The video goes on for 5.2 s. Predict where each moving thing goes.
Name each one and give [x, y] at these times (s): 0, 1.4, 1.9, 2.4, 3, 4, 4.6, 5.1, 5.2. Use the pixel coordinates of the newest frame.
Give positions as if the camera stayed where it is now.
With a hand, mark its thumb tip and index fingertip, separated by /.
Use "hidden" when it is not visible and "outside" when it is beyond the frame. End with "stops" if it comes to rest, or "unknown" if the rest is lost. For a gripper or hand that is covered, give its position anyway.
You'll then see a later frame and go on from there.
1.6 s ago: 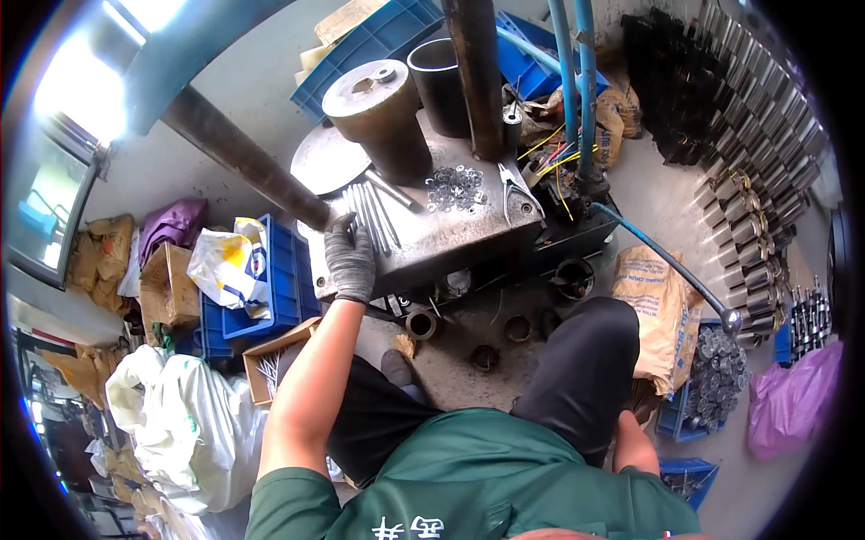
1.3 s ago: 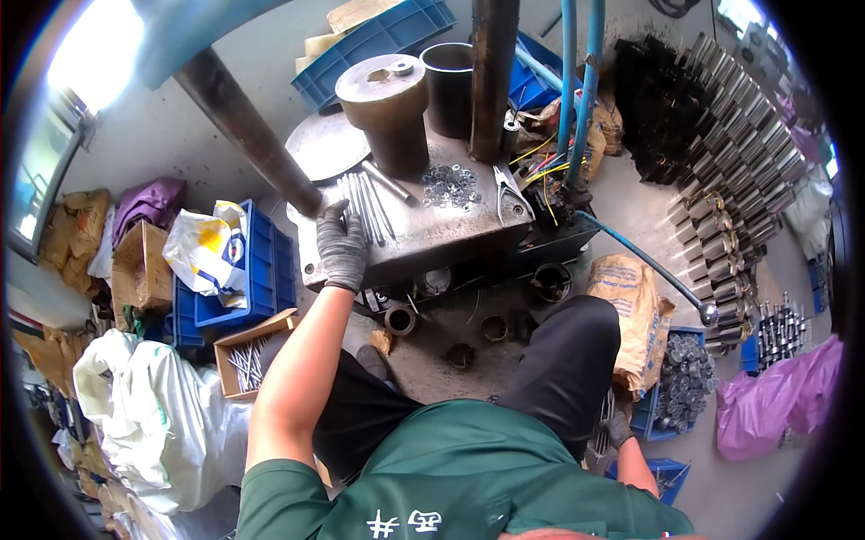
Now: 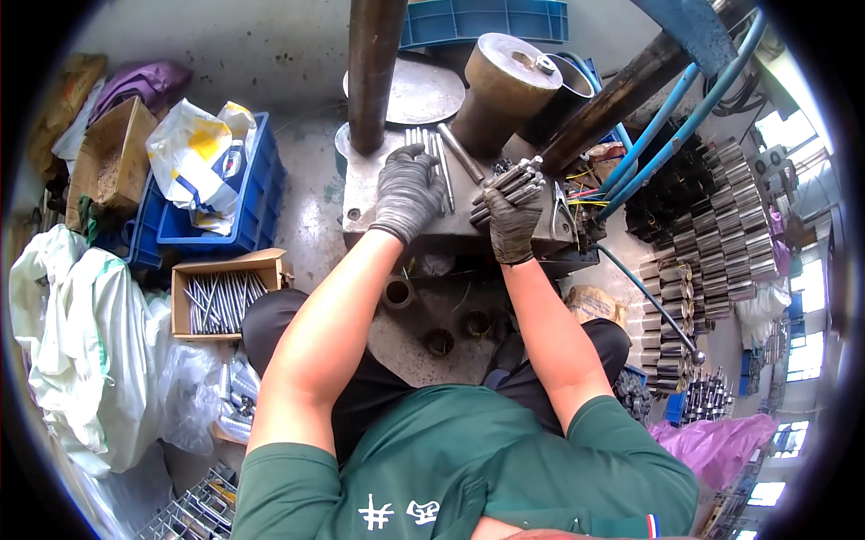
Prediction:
bent-nose circlip pliers: [560, 208] hidden [553, 200] [545, 193] [568, 220] [576, 221] [527, 235] stops
bundle of steel rods: [508, 189] [450, 169] stops
steel rod: hidden hidden hidden [367, 151] [406, 141] [500, 264] [467, 205] stops
left hand: [436, 179]/[431, 166] [416, 168]/[415, 151] [385, 175]/[380, 161] [344, 162]/[341, 136] [414, 161]/[419, 157] [488, 258]/[495, 243] [488, 212]/[489, 215] stops
right hand: [485, 191]/[501, 184] [535, 187]/[528, 182] [551, 196]/[560, 185] [547, 182]/[555, 179] [590, 208]/[569, 206] [585, 227]/[562, 221] [544, 249]/[539, 221] [538, 251]/[533, 221] [539, 252]/[531, 222]

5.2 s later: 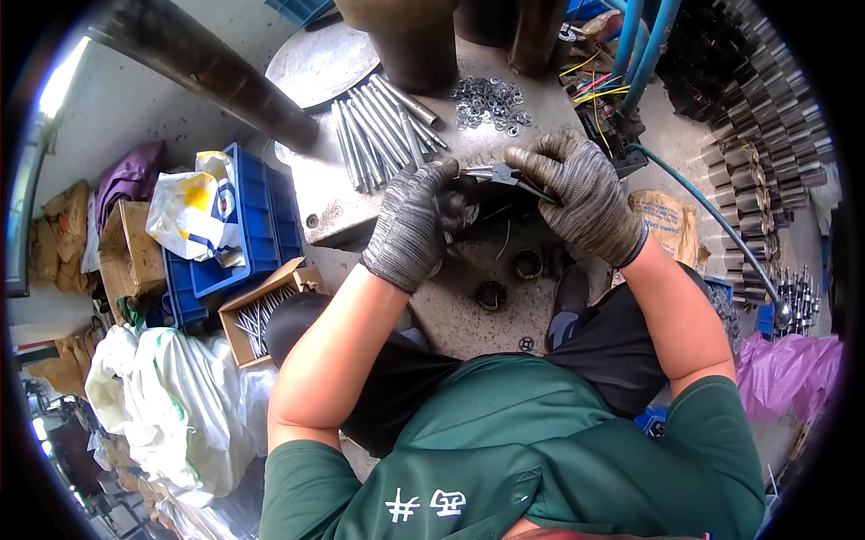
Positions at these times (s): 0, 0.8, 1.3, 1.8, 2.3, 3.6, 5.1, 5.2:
bent-nose circlip pliers: [510, 175] [549, 144] [546, 181] [532, 205] [518, 204] [525, 173] [562, 110] [560, 109]
steel rod: [422, 169] [457, 154] [480, 175] [495, 178] [487, 170] [408, 143] [473, 141] [465, 139]
left hand: [449, 163]/[453, 165] [451, 178]/[464, 166] [467, 202]/[465, 167] [467, 179]/[487, 173] [452, 183]/[474, 161] [412, 160]/[431, 112] [492, 174]/[495, 167] [490, 170]/[489, 164]
right hand: [539, 189]/[508, 156] [557, 172]/[544, 130] [565, 210]/[537, 168] [546, 236]/[513, 192] [536, 236]/[502, 189] [537, 176]/[523, 154] [548, 132]/[555, 125] [548, 133]/[554, 122]

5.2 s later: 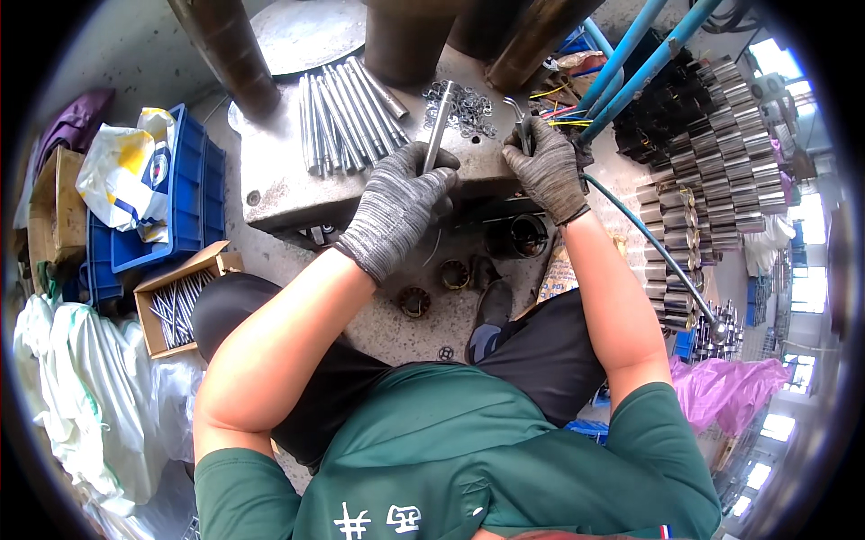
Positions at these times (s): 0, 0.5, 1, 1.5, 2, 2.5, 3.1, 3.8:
bent-nose circlip pliers: [524, 130] [510, 138] [475, 174] [500, 162] [532, 166] [512, 209] [500, 213] [570, 148]
steel rod: [435, 139] [377, 135] [382, 135] [408, 127] [439, 160] [461, 198] [457, 209] [261, 121]
left hand: [454, 174]/[453, 168] [412, 150]/[420, 156] [407, 155]/[414, 155] [417, 152]/[424, 139] [416, 178]/[427, 149] [439, 201]/[454, 183] [442, 192]/[457, 198] [256, 142]/[264, 110]
right hand: [508, 149]/[516, 140] [514, 184]/[515, 125] [511, 199]/[484, 156] [515, 187]/[500, 149] [532, 193]/[526, 155] [523, 239]/[502, 192] [512, 245]/[492, 195] [548, 179]/[540, 153]

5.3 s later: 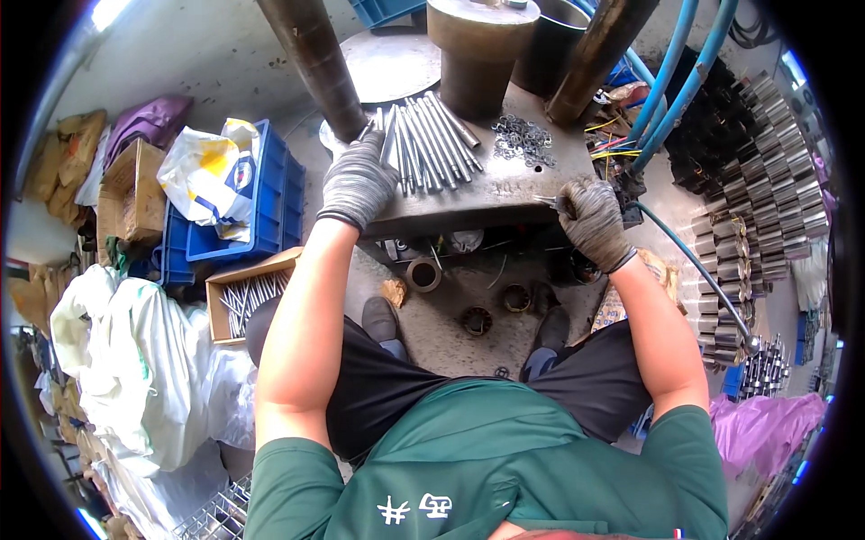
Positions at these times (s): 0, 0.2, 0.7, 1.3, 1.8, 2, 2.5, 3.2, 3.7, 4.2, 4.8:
bent-nose circlip pliers: [560, 204] [590, 181] [568, 191] [521, 210] [518, 211] [518, 212] [568, 183] [547, 223] [533, 233] [524, 240] [517, 236]
steel rod: [388, 138] [380, 127] [502, 173] [454, 163] [452, 167] [457, 165] [494, 180] [508, 202] [512, 207] [507, 210] [501, 199]
left hand: [382, 163]/[376, 134] [373, 151]/[369, 122] [510, 211]/[507, 204] [478, 185]/[484, 191] [474, 192]/[471, 193] [477, 193]/[476, 196] [476, 195]/[479, 184] [481, 211]/[500, 201] [485, 217]/[503, 207] [472, 227]/[499, 205] [467, 213]/[495, 195]
right hand: [563, 207]/[566, 200] [569, 193]/[579, 191] [538, 207]/[538, 199] [530, 254]/[523, 193] [548, 235]/[524, 195] [548, 231]/[521, 196] [568, 208]/[566, 172] [552, 249]/[531, 209] [544, 254]/[525, 216] [537, 261]/[516, 228] [525, 251]/[513, 208]

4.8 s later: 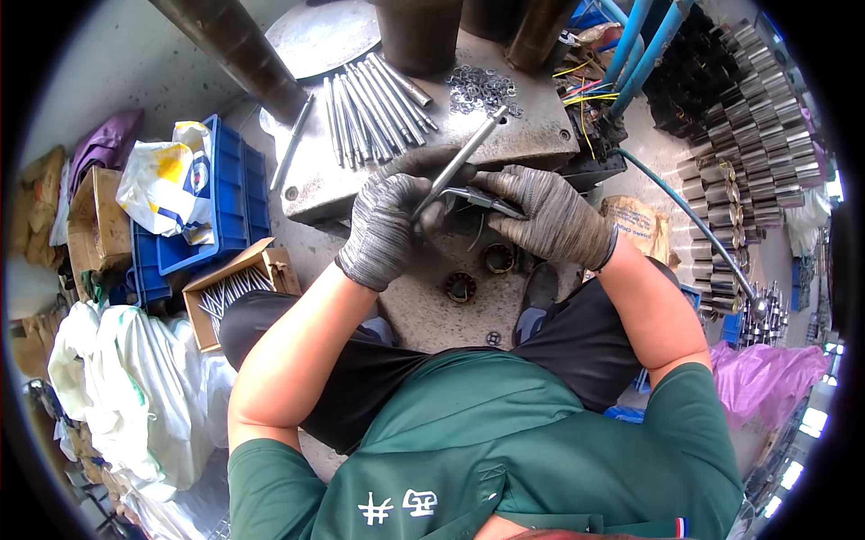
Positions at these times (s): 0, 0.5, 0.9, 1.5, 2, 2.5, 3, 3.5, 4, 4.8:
bent-nose circlip pliers: [484, 200] [513, 174] [487, 158] [472, 159] [524, 128] [545, 113] [532, 135] [524, 139] [522, 146] [529, 146]
steel rod: [459, 161] [410, 113] [412, 116] [387, 143] [392, 140] [422, 129] [446, 132] [459, 134] [452, 141] [429, 135]
left hand: [421, 182]/[453, 156] [401, 154]/[400, 115] [400, 153]/[407, 118] [386, 157]/[404, 114] [396, 160]/[416, 120] [449, 158]/[446, 145] [466, 168]/[460, 147] [478, 174]/[473, 152] [474, 173]/[472, 164] [455, 163]/[451, 156]
right hand: [495, 216]/[475, 169] [528, 187]/[522, 168] [499, 169]/[491, 140] [485, 167]/[473, 148] [507, 135]/[521, 129] [512, 131]/[515, 126] [502, 156]/[503, 146] [496, 162]/[494, 153] [487, 171]/[496, 157] [512, 137]/[501, 140]

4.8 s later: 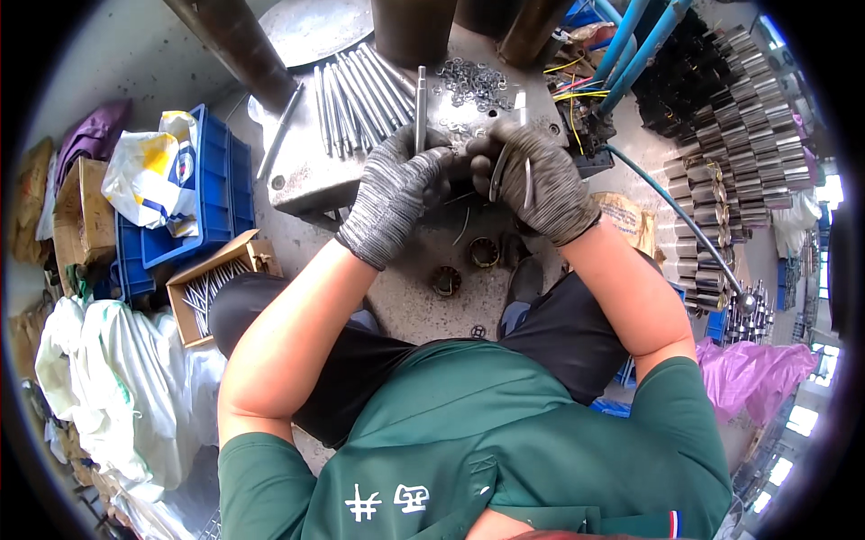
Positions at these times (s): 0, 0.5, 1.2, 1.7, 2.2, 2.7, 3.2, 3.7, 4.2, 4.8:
bent-nose circlip pliers: [520, 138] [477, 150] [470, 155] [514, 136] [496, 190] [496, 182] [490, 191] [520, 132] [540, 117] [519, 134]
steel rod: [420, 124] [386, 134] [384, 136] [431, 132] [453, 175] [445, 175] [443, 176] [303, 109] [288, 104] [255, 149]
left hand: [446, 153]/[442, 146] [408, 144]/[417, 138] [411, 148]/[404, 144] [412, 160]/[421, 138] [436, 177]/[446, 170] [426, 163]/[440, 168] [417, 161]/[439, 168] [308, 131]/[312, 90] [301, 122]/[294, 108] [321, 133]/[312, 108]
right hand: [503, 128]/[492, 132] [511, 177]/[481, 125] [509, 171]/[475, 135] [524, 163]/[507, 119] [523, 217]/[488, 172] [520, 209]/[486, 163] [513, 227]/[478, 199] [520, 177]/[505, 146] [524, 148]/[519, 116] [514, 157]/[512, 133]

